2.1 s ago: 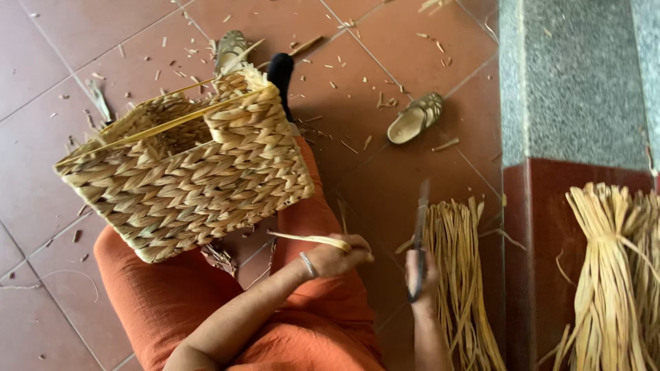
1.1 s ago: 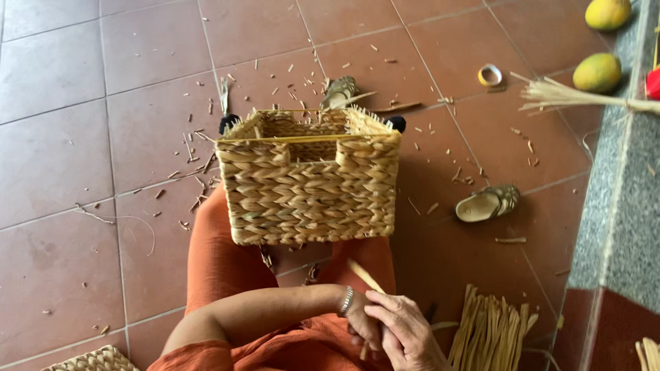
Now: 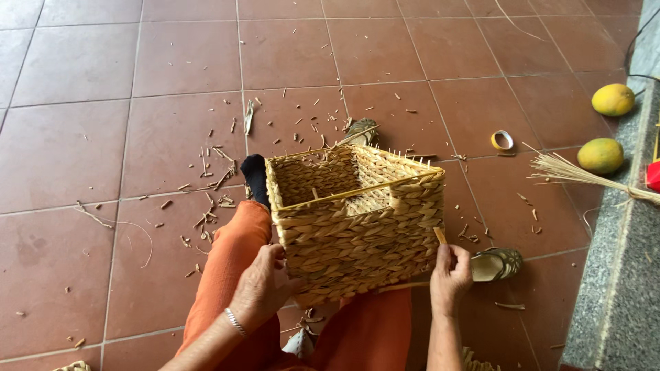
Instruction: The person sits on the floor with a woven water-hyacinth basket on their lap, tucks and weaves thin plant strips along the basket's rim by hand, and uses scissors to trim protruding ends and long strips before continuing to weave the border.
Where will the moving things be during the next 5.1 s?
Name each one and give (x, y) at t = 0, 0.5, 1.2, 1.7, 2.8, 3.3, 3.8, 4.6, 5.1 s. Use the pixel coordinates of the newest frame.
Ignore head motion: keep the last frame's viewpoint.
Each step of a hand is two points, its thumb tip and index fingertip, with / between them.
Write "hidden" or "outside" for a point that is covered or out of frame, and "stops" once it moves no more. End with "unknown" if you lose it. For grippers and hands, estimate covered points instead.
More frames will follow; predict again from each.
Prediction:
woven water-hyacinth basket: (356, 222) (373, 220) (357, 225) (356, 225) (346, 220) (345, 227) (347, 227) (352, 226) (352, 223)
dried water-hyacinth strip: (433, 270) (541, 285) (411, 222) (403, 222) (399, 231) (409, 244) (421, 266) (415, 260) (405, 251)
left hand: (301, 283)/(283, 252) (373, 209)/(376, 161) (390, 211)/(385, 209) (392, 212)/(394, 213) (391, 228)/(397, 229) (394, 225)/(390, 234) (386, 238)/(389, 240) (389, 237)/(390, 242) (387, 241)/(392, 220)
right hand: (445, 246)/(448, 247) (506, 259)/(507, 257) (413, 229)/(417, 217) (398, 228)/(400, 211) (402, 240)/(402, 231) (419, 249)/(425, 243) (436, 285)/(441, 273) (426, 285)/(431, 294) (403, 232)/(406, 254)

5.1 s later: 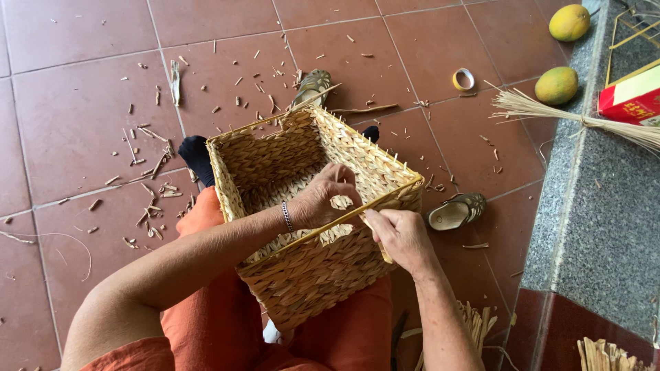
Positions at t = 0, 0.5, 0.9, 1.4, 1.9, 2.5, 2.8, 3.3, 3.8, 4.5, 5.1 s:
woven water-hyacinth basket: (315, 214) (315, 214) (315, 214) (316, 216) (317, 216) (318, 217) (317, 218) (318, 219) (322, 220) (320, 227) (322, 227)
dried water-hyacinth strip: (375, 235) (368, 235) (372, 227) (375, 225) (376, 226) (378, 224) (378, 224) (378, 226) (373, 217) (358, 242) (352, 278)
left hand: (356, 226)/(358, 202) (359, 211)/(367, 209) (357, 202)/(362, 203) (351, 216)/(361, 213) (358, 217)/(364, 212) (358, 227)/(363, 226) (360, 225)/(357, 225) (360, 224)/(362, 219) (355, 219)/(358, 216) (351, 239)/(346, 236) (352, 242)/(354, 234)
right hand: (372, 215)/(377, 237) (351, 283)/(353, 272) (377, 245)/(377, 229) (378, 246)/(372, 227) (379, 249)/(371, 229) (378, 252)/(371, 234) (366, 243)/(376, 235) (367, 235)/(374, 235) (372, 261)/(370, 261) (360, 282)/(356, 287) (357, 332)/(363, 346)

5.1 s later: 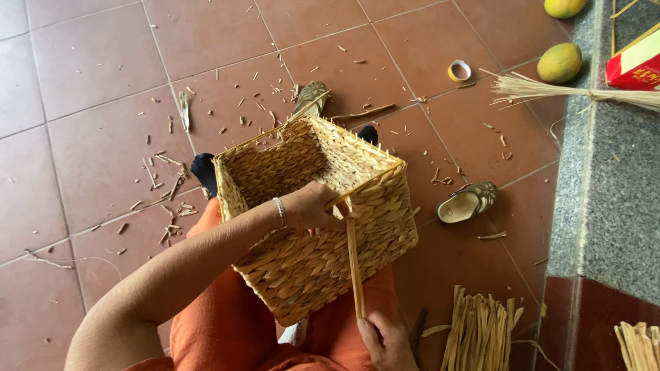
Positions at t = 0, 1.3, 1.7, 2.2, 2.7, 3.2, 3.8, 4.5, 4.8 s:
dried water-hyacinth strip: (355, 268) (344, 254) (336, 235) (318, 176) (347, 205) (346, 203) (318, 188) (329, 196) (333, 200)
left hand: (344, 227)/(346, 220) (333, 316)/(340, 295) (305, 268)/(315, 254) (287, 184)/(295, 157) (333, 191)/(344, 185) (333, 187)/(337, 183) (309, 182)/(312, 154) (335, 211)/(338, 213) (337, 218)/(341, 214)
right hand: (363, 321)/(370, 334) (352, 216)/(349, 207) (356, 220)/(349, 211) (343, 232)/(344, 210) (338, 233)/(347, 207) (343, 240)/(341, 221) (343, 244)/(346, 221) stops

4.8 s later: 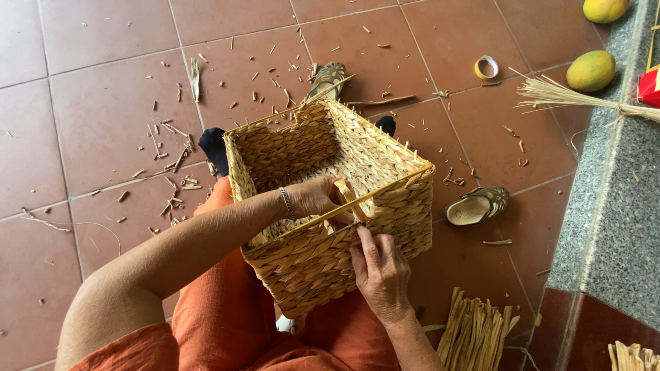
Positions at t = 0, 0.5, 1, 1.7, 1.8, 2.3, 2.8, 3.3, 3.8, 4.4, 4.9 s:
dried water-hyacinth strip: (350, 198) (355, 199) (353, 200) (377, 263) (374, 270) (372, 272) (367, 275) (333, 263) (350, 277) (321, 195) (338, 210)
left hand: (352, 218)/(356, 213) (355, 219)/(355, 214) (353, 217)/(356, 215) (344, 200)/(350, 192) (333, 193)/(341, 183) (360, 282)/(375, 263) (358, 305)/(369, 292) (326, 289)/(330, 272) (336, 275)/(342, 267) (318, 203)/(324, 198) (333, 217)/(353, 200)
right hand: (353, 248)/(362, 224) (352, 248)/(364, 228) (358, 229)/(363, 227) (409, 311)/(412, 318) (404, 323)/(408, 328) (439, 309)/(443, 313) (368, 227)/(363, 211) (363, 225)/(362, 214) (360, 223)/(360, 215) (361, 237)/(358, 221) (352, 229)/(355, 217)

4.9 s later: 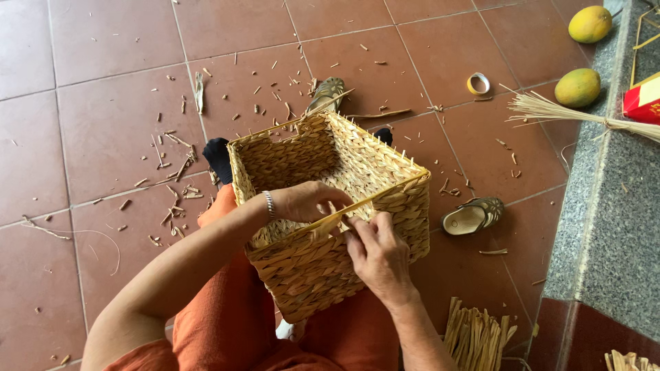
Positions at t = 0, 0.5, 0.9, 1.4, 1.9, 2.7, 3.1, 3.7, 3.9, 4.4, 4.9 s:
dried water-hyacinth strip: (338, 215) (338, 251) (351, 250) (360, 259) (361, 259) (369, 289) (358, 215) (335, 188) (347, 211) (360, 206) (332, 200)
left hand: (334, 223)/(352, 206) (324, 222)/(357, 199) (311, 214)/(342, 197) (340, 274)/(353, 249) (363, 316)/(365, 305) (359, 315)/(369, 302) (352, 217)/(357, 211) (328, 209)/(336, 198) (345, 232)/(356, 217) (347, 201)/(347, 203) (324, 186)/(323, 154)
right hand: (351, 234)/(355, 222) (370, 240)/(355, 252) (359, 242)/(359, 240) (367, 237)/(368, 224) (370, 242)/(362, 228) (377, 251)/(362, 231) (371, 237)/(370, 224) (356, 220)/(360, 219) (358, 218)/(364, 221) (362, 237)/(367, 222) (357, 255)/(355, 239)

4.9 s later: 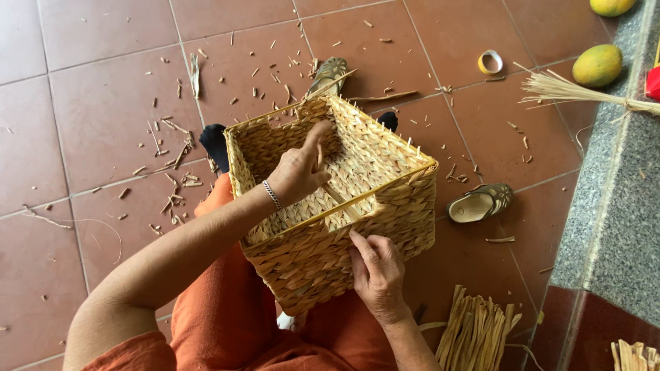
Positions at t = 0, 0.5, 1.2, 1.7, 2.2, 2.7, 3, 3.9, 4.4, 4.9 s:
dried water-hyacinth strip: (332, 191) (335, 190) (343, 199) (342, 203) (348, 230) (355, 283) (348, 269) (338, 234) (336, 213) (332, 216)
left hand: (323, 175)/(322, 141) (325, 182)/(320, 186) (344, 225)/(343, 215) (344, 217)/(351, 210) (338, 206)/(348, 190) (340, 288)/(361, 264) (343, 295)/(361, 271) (322, 249)/(329, 239) (315, 190)/(328, 174) (338, 201)/(350, 185)
right hand: (357, 250)/(354, 234) (357, 250)/(346, 228) (356, 252)/(345, 230) (352, 251)/(352, 235) (357, 245)/(362, 249) (370, 314)/(376, 319) (361, 229)/(360, 220) (353, 236)/(359, 222) (332, 243)/(345, 209) (328, 241)/(346, 212)

